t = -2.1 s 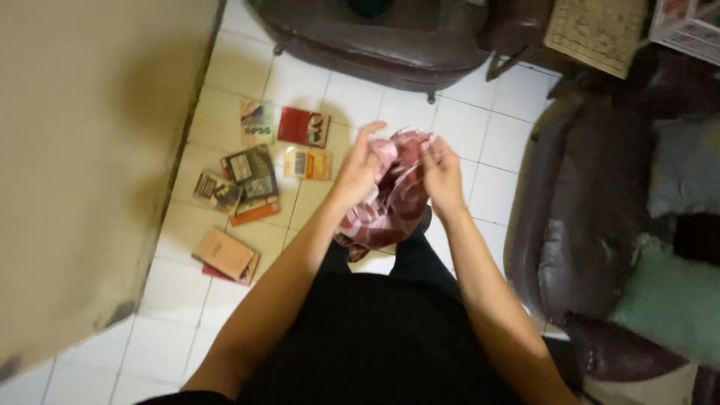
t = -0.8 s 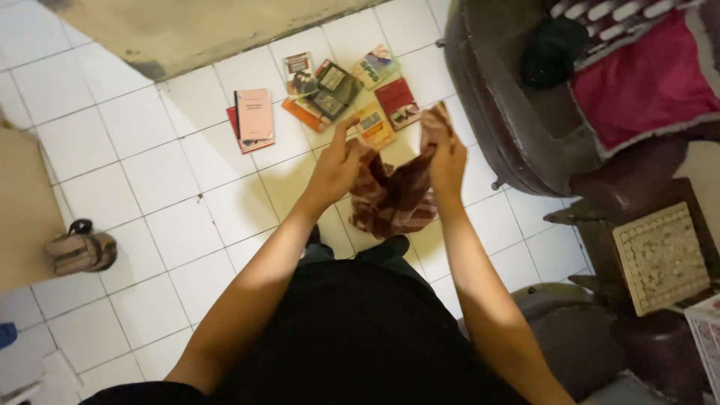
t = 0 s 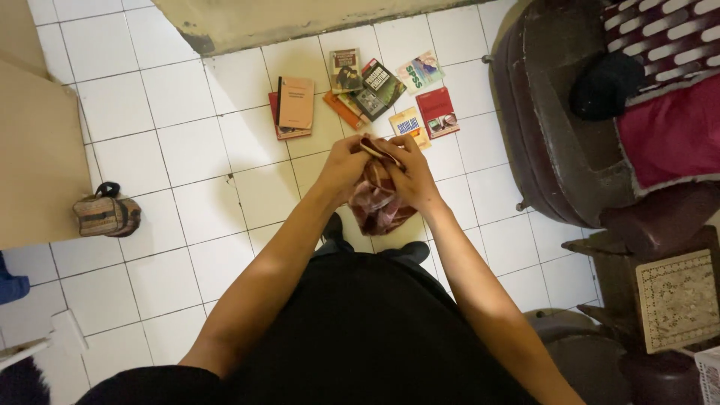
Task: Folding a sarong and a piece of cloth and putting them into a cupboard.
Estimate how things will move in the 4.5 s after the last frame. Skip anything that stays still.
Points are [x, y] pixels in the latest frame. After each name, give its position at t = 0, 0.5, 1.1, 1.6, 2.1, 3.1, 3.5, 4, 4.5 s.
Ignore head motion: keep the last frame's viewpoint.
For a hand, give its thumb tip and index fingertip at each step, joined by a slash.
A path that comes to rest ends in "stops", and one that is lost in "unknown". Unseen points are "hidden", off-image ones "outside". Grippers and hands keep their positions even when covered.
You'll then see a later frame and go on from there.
red and pink plaid sarong: [380, 194] [399, 198] [432, 201] [440, 199] [469, 188] [498, 188] [579, 168] [553, 141] [556, 102]
left hand: [373, 150]/[380, 144] [396, 141]/[401, 144] [446, 168]/[450, 151] [441, 152]/[452, 144] [483, 135]/[493, 130] [475, 133]/[499, 113] [519, 78]/[540, 63] [536, 117]/[538, 94] [510, 41]/[524, 46]
right hand: [386, 160]/[375, 141] [411, 183]/[404, 159] [442, 163]/[442, 149] [450, 161]/[459, 147] [474, 170]/[510, 148] [521, 239]/[511, 208] [701, 181]/[710, 175] [681, 163]/[688, 154] [673, 160]/[652, 154]

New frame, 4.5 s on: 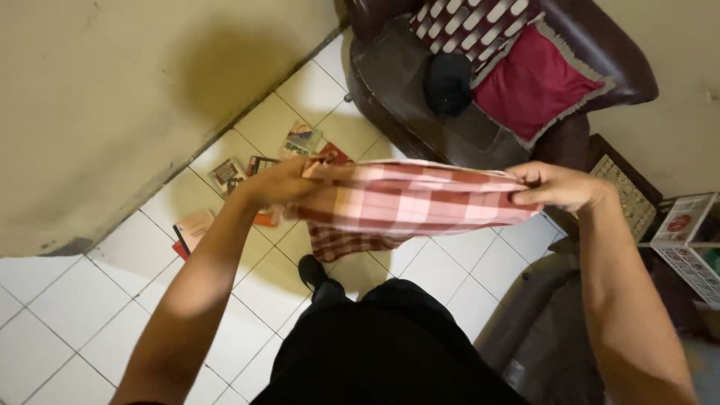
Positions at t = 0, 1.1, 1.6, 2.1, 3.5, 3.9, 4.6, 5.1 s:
red and pink plaid sarong: [396, 202] [432, 140] [424, 156] [405, 204] [467, 276] [457, 309] [401, 305] [377, 385]
left hand: [324, 184]/[342, 171] [355, 120]/[361, 106] [352, 135]/[337, 146] [320, 183]/[319, 164] [382, 248]/[372, 241] [446, 269]/[426, 271] [303, 294]/[301, 305] [386, 361]/[352, 343]
right hand: [513, 203]/[498, 197] [524, 111]/[515, 101] [503, 114]/[501, 120] [540, 173]/[521, 159] [560, 212]/[544, 214] [482, 253]/[471, 264] [457, 238]/[443, 243] [388, 320]/[368, 321]

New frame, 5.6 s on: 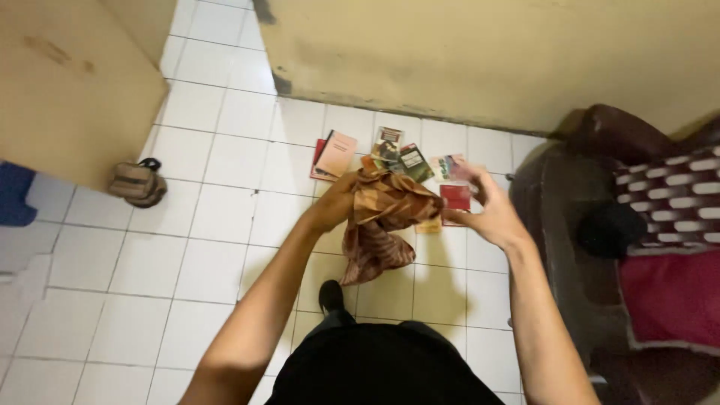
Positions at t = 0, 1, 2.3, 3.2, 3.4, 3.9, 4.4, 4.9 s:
red and pink plaid sarong: [382, 217] [367, 101] [186, 82] outside outside outside outside outside
left hand: [379, 195]/[389, 183] [334, 82]/[336, 58] [115, 78]/[172, 78] outside outside outside outside outside
right hand: [438, 218]/[434, 180] [392, 106]/[376, 82] [207, 31]/[205, 39] outside outside outside outside outside

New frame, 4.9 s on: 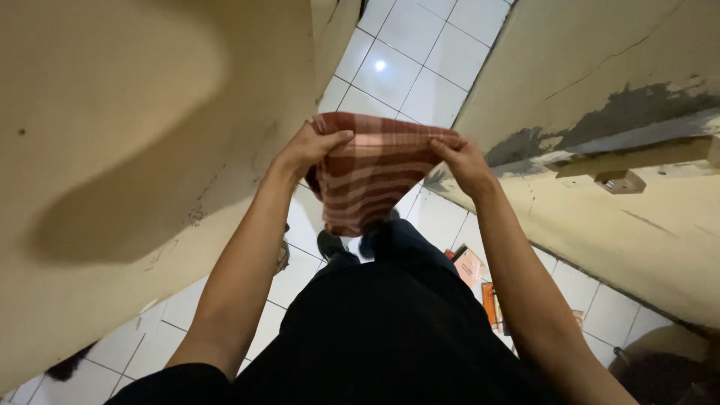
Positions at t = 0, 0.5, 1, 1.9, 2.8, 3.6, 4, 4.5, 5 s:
red and pink plaid sarong: [374, 166] [409, 86] [453, 31] outside outside outside outside outside outside
left hand: [353, 134]/[352, 129] [381, 65]/[366, 55] outside outside outside outside outside outside outside
right hand: [430, 146]/[423, 145] [461, 70]/[457, 76] [492, 51]/[512, 9] outside outside outside outside outside outside

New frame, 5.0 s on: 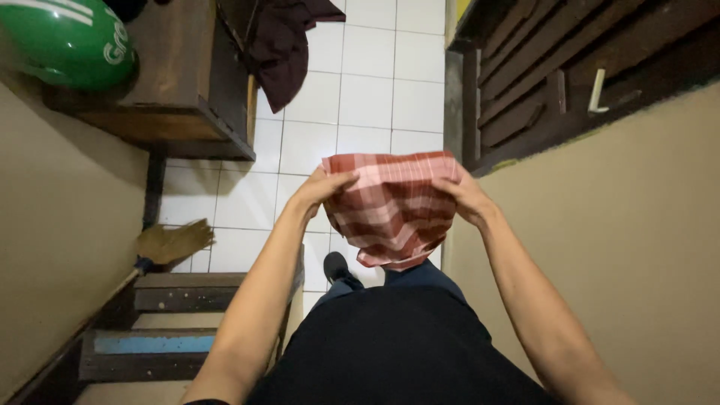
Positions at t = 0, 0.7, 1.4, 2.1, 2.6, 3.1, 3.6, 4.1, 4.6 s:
red and pink plaid sarong: [391, 206] [459, 110] [465, 30] outside outside outside outside outside outside
left hand: [357, 176]/[357, 169] [419, 117]/[421, 81] [426, 24]/outside outside outside outside outside outside outside
right hand: [434, 179]/[430, 165] [493, 111]/[490, 103] [502, 27]/[498, 1] outside outside outside outside outside outside

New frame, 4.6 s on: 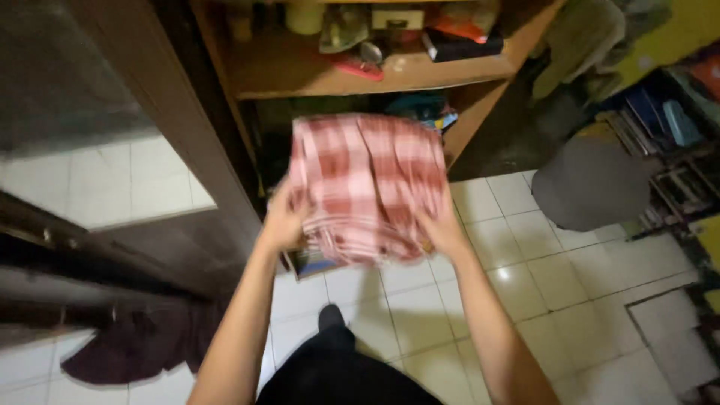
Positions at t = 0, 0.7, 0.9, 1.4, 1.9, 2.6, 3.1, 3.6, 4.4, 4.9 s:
red and pink plaid sarong: [367, 188] [336, 151] [332, 149] [325, 147] [323, 138] [325, 146] [329, 141] [326, 140] [327, 134] [327, 134]
left hand: [311, 204]/[311, 176] [294, 123]/[286, 126] [291, 120]/[265, 96] [317, 140]/[298, 122] [325, 171]/[316, 140] [283, 176]/[285, 173] [306, 150]/[268, 131] [303, 192]/[282, 159] [373, 401]/[357, 403] outside
right hand: [415, 202]/[438, 167] [362, 98]/[363, 84] [352, 94]/[356, 83] [334, 115]/[345, 116] [330, 153]/[332, 122] [360, 172]/[357, 163] [345, 151]/[366, 130] [361, 173]/[389, 145] [375, 315]/[353, 300] outside

